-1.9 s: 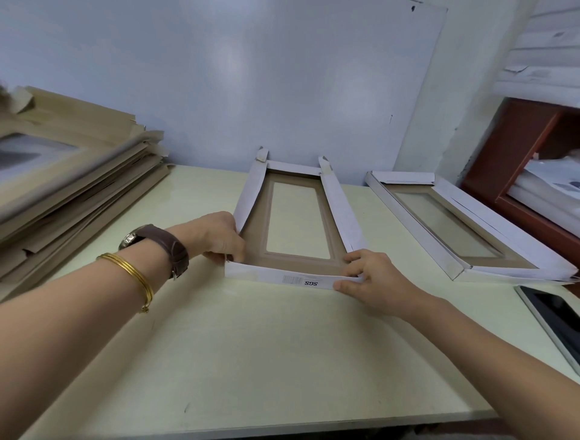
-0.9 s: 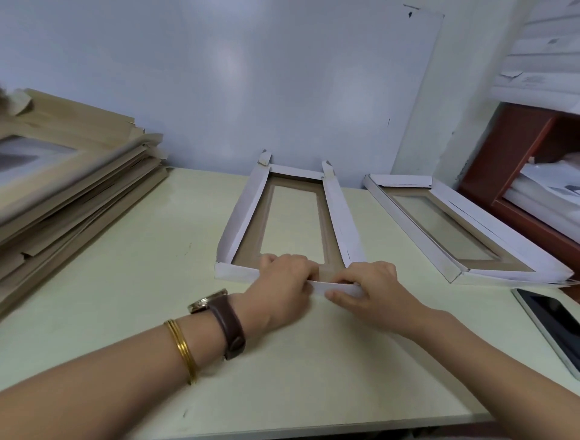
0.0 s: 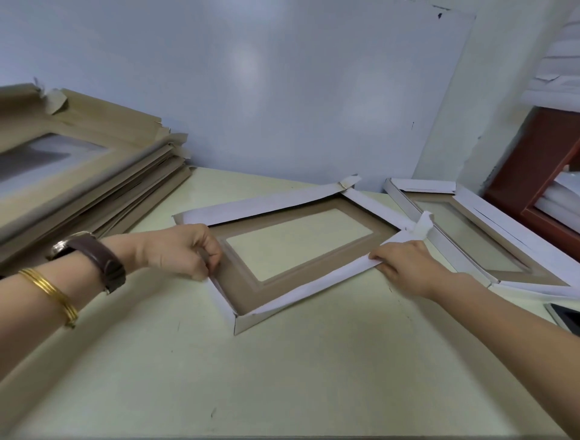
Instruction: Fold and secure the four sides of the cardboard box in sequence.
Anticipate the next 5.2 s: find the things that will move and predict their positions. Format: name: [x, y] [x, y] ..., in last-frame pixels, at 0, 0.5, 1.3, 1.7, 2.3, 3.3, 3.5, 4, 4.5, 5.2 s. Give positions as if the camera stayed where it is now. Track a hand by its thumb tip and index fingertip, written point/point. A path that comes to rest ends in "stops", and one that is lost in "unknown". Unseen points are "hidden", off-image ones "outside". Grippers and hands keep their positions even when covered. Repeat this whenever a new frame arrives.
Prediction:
white cardboard box with window: [297, 242] [307, 228] [337, 255] [330, 246] [326, 236] stops
left hand: [200, 280]/[205, 281] [211, 219]/[234, 218] [295, 274]/[287, 252] [263, 248]/[271, 245] [272, 263]/[279, 256] [301, 284]/[276, 302] [288, 329]/[271, 320] [283, 344]/[275, 298] [285, 334]/[275, 292] [283, 330]/[278, 292]
right hand: [382, 258]/[371, 260] [349, 261]/[371, 267] [283, 246]/[285, 256] [343, 269]/[348, 279] [381, 325]/[375, 316] [381, 277]/[393, 310] [387, 326]/[400, 326] [400, 356]/[405, 314] [396, 346]/[403, 310] [443, 331]/[414, 308]

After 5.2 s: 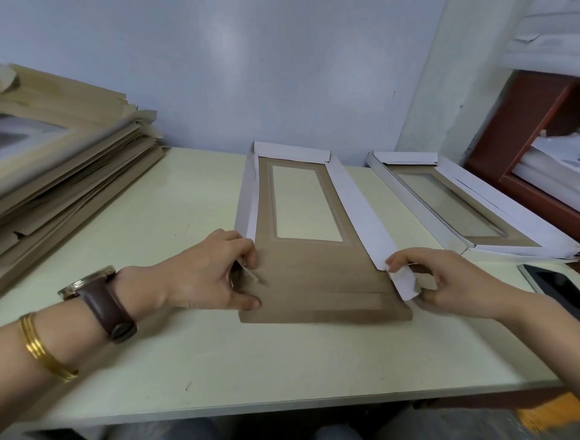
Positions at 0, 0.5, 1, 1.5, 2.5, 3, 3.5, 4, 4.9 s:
left hand: [261, 303]/[255, 267] [260, 303]/[252, 271] [261, 303]/[252, 272] [261, 304]/[252, 273] [250, 309]/[253, 270] [233, 270]/[240, 265] [243, 251]/[240, 256] [238, 244]/[225, 260] [262, 241]/[254, 240]
right hand: [419, 295]/[391, 274] [407, 278]/[397, 280] [403, 262]/[405, 272] [399, 287]/[394, 273] [380, 265]/[366, 256] [375, 270]/[364, 251] [374, 270]/[364, 253] [374, 270]/[365, 253] [386, 262]/[381, 263]

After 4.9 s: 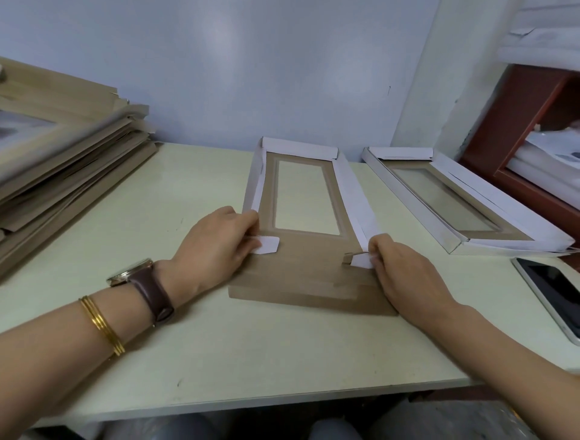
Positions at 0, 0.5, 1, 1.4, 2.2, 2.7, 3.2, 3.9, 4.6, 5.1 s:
left hand: [255, 237]/[247, 235] [265, 257]/[254, 241] [247, 279]/[252, 239] [256, 246]/[255, 239] [252, 216]/[250, 199] [252, 218]/[253, 208] [267, 240]/[260, 238] [262, 236]/[254, 240] [262, 237]/[256, 240] [261, 237]/[259, 239]
right hand: [380, 257]/[375, 257] [367, 257]/[367, 257] [371, 291]/[357, 250] [370, 275]/[363, 260] [359, 236]/[373, 223] [362, 229]/[373, 221] [356, 240]/[359, 242] [355, 248]/[354, 246] [356, 252]/[359, 250] [364, 259]/[355, 251]

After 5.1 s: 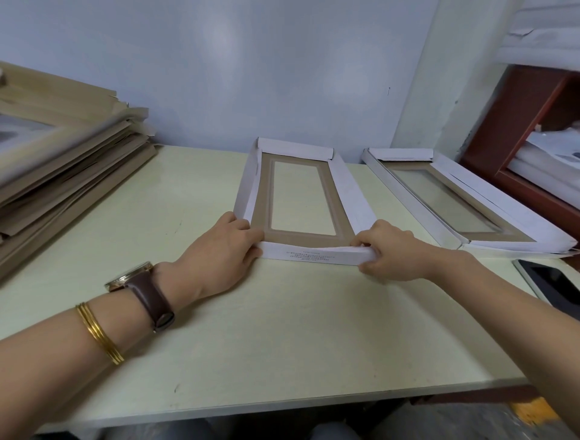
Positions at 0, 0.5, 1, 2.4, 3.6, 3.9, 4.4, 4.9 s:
left hand: [260, 240]/[258, 242] [260, 241]/[259, 242] [261, 241]/[259, 241] [273, 243]/[275, 248] [258, 250]/[242, 253] [257, 249]/[246, 255] [257, 247]/[241, 257] [257, 250]/[239, 257]
right hand: [364, 261]/[355, 253] [351, 277]/[366, 253] [347, 248]/[362, 253] [327, 254]/[331, 261] [374, 265]/[376, 264] [376, 258]/[378, 259] [364, 227]/[399, 246] [364, 239]/[366, 235]

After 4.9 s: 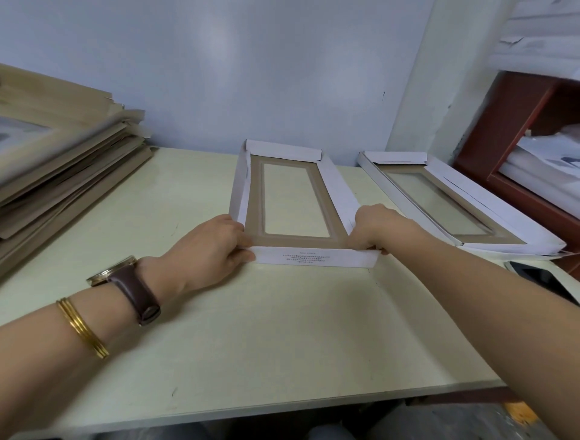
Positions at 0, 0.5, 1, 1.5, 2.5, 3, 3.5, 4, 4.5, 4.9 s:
right hand: [359, 242]/[362, 238] [354, 245]/[357, 242] [360, 238]/[357, 234] [361, 238]/[358, 239] [357, 240]/[362, 236] [373, 239]/[364, 243] [367, 241]/[361, 245] [349, 255]/[374, 262] [354, 248]/[354, 254] [353, 250]/[372, 257]

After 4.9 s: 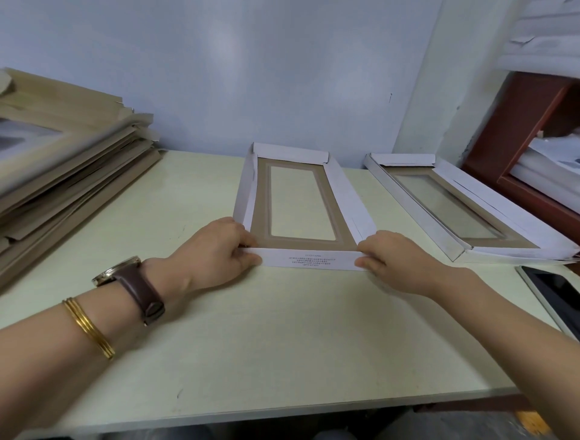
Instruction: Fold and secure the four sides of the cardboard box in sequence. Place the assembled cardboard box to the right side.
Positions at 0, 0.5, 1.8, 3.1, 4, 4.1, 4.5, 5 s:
white cardboard box with window: [300, 201] [300, 202] [300, 202] [299, 202] [305, 201] [306, 202] [320, 194] hidden
left hand: [260, 254]/[242, 262] [240, 239]/[242, 240] [230, 236]/[241, 239] [252, 258]/[237, 259] [251, 228]/[257, 225] [254, 233]/[246, 218] [265, 221]/[260, 217] unknown
right hand: [359, 253]/[379, 260] [359, 254]/[375, 263] [359, 253]/[373, 262] [366, 263]/[376, 271] [388, 236]/[381, 242] [387, 244]/[379, 243] [410, 239]/[402, 240] unknown

